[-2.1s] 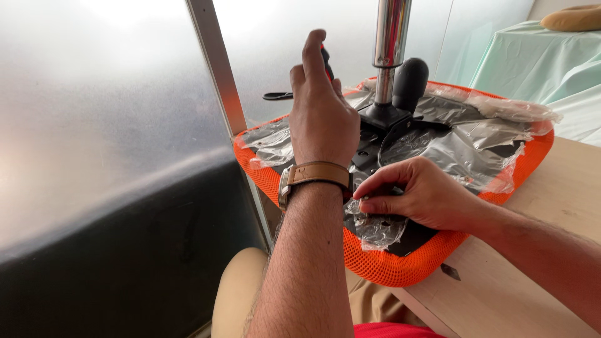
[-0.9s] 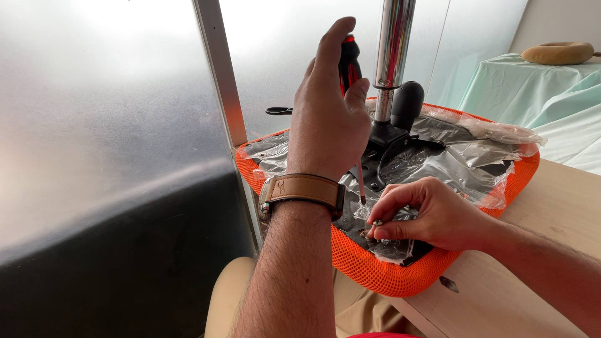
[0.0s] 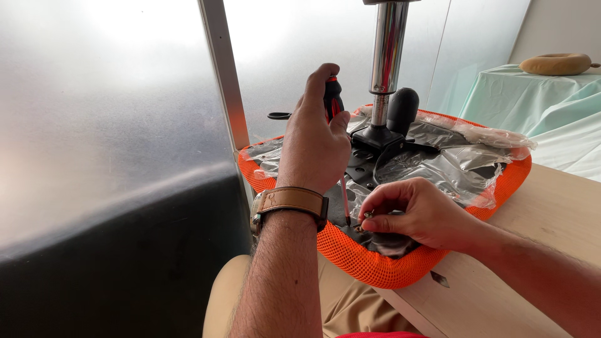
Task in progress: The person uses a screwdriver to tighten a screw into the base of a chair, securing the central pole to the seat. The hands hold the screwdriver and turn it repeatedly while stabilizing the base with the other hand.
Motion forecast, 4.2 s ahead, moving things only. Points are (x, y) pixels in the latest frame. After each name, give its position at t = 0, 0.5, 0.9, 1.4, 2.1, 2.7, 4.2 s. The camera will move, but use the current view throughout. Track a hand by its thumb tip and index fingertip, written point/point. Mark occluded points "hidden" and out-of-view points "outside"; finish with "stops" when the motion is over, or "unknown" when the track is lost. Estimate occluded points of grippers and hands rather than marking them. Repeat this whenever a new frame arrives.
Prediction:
red and black screwdriver: (334, 103) (325, 105) (321, 107) (319, 106) (370, 83) (362, 74) (351, 75)
left hand: (346, 113)/(335, 69) (336, 116)/(321, 71) (334, 115)/(317, 69) (336, 116)/(314, 70) (384, 94)/(370, 23) (375, 88)/(360, 20) (362, 80)/(347, 28)
right hand: (367, 225)/(362, 218) (366, 223)/(359, 214) (364, 221)/(359, 216) (365, 225)/(358, 220) (363, 227)/(361, 221) (363, 230)/(360, 226) (362, 228)/(349, 218)

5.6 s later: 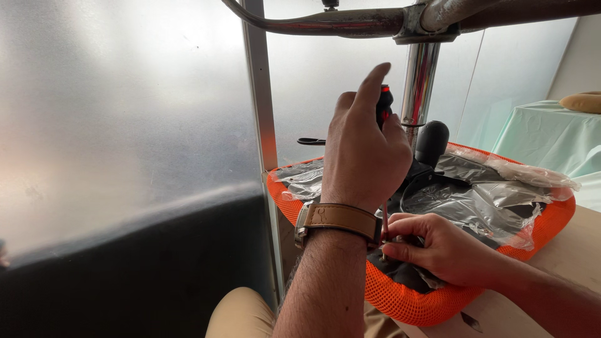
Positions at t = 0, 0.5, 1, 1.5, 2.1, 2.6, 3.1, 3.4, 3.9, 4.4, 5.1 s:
left hand: (394, 113)/(383, 67) (390, 109)/(376, 63) (389, 116)/(373, 70) (384, 116)/(364, 72) (419, 117)/(383, 73) (410, 112)/(386, 66) (407, 110)/(383, 64) (403, 108)/(378, 70) (415, 116)/(385, 72) (408, 122)/(385, 77) (393, 117)/(378, 69)
right hand: (381, 252)/(368, 249) (383, 250)/(389, 252) (390, 249)/(379, 248) (386, 250)/(376, 247) (383, 250)/(373, 241) (384, 247)/(375, 241) (385, 248)/(375, 245) (387, 251)/(373, 246) (388, 254)/(375, 238) (387, 256)/(378, 247) (390, 249)/(380, 244)

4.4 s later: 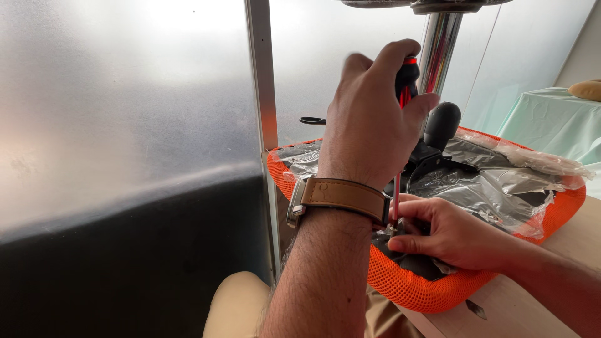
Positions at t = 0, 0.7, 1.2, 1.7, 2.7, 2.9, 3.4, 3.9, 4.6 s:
red and black screwdriver: (407, 89) (404, 81) (402, 85) (402, 88) (405, 83) (399, 76) (403, 80) (407, 88) (403, 79)
left hand: (431, 101)/(408, 49) (414, 95)/(401, 38) (426, 84)/(403, 45) (433, 88)/(399, 53) (430, 84)/(402, 54) (409, 86)/(395, 51) (412, 83)/(402, 42) (425, 81)/(409, 53) (415, 82)/(405, 45)
right hand: (392, 247)/(382, 237) (396, 240)/(385, 234) (393, 240)/(380, 235) (398, 234)/(378, 232) (389, 249)/(380, 227) (388, 251)/(378, 235) (388, 240)/(388, 236) (387, 237)/(388, 233) (392, 240)/(383, 239)

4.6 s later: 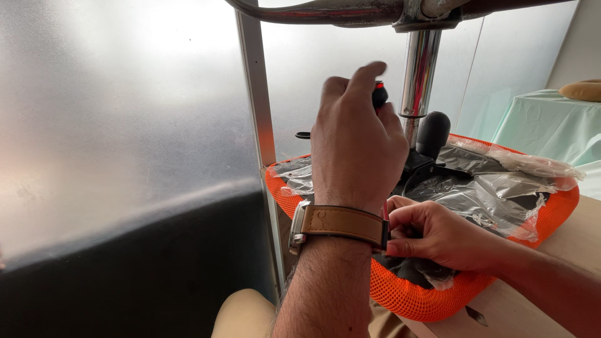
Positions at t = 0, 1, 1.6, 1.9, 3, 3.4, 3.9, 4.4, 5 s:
red and black screwdriver: (379, 98) (379, 96) (394, 101) (379, 100) (385, 98) (381, 96) (382, 99) (383, 101) (400, 101)
left hand: (390, 100)/(378, 67) (386, 106)/(374, 73) (406, 110)/(389, 68) (393, 102)/(373, 70) (390, 110)/(375, 66) (392, 109)/(374, 64) (394, 122)/(384, 84) (397, 110)/(374, 76) (409, 112)/(399, 81)
right hand: (386, 250)/(378, 248) (383, 247)/(383, 247) (387, 248)/(379, 237) (390, 246)/(379, 247) (390, 246)/(387, 233) (389, 250)/(387, 237) (386, 256)/(371, 239) (388, 249)/(380, 235) (393, 252)/(375, 238)

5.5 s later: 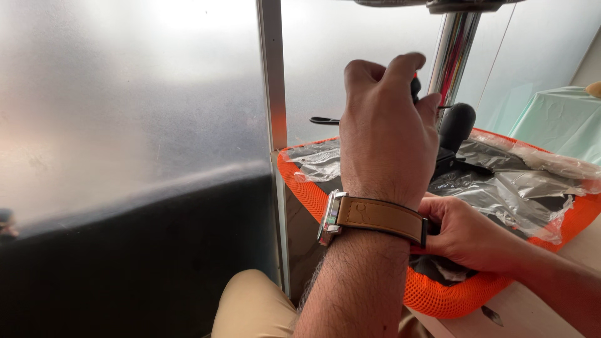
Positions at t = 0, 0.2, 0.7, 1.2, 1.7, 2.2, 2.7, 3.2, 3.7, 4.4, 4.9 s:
red and black screwdriver: (415, 89) (422, 82) (415, 77) (414, 74) (420, 74) (419, 75) (425, 78) (419, 78) (415, 78) (408, 81) (418, 83)
left hand: (432, 95)/(413, 62) (428, 95)/(413, 57) (429, 99)/(405, 50) (432, 100)/(401, 43) (426, 90)/(405, 43) (441, 82)/(406, 52) (442, 90)/(419, 51) (429, 91)/(414, 55) (424, 89)/(415, 46) (429, 89)/(402, 58) (441, 92)/(412, 52)
right hand: (402, 243)/(393, 227) (411, 239)/(396, 240) (400, 236)/(400, 226) (402, 237)/(398, 227) (408, 243)/(395, 225) (410, 240)/(394, 225) (409, 239)/(395, 235) (403, 237)/(391, 237) (402, 236)/(395, 234) (405, 238)/(392, 230) (408, 236)/(393, 236)

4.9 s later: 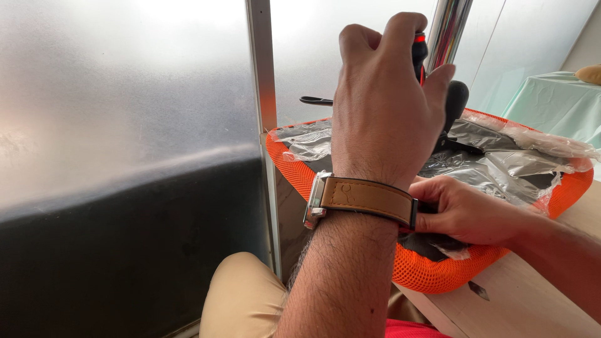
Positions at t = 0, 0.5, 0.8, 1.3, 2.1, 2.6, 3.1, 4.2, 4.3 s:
red and black screwdriver: (420, 58) (416, 58) (416, 58) (409, 58) (410, 53) (410, 61) (417, 63) (398, 56) (402, 56)
left hand: (444, 68)/(415, 24) (431, 71)/(414, 26) (438, 72)/(412, 26) (436, 71)/(405, 31) (419, 74)/(403, 26) (432, 70)/(407, 32) (442, 73)/(416, 29) (412, 59)/(396, 18) (411, 68)/(397, 27)

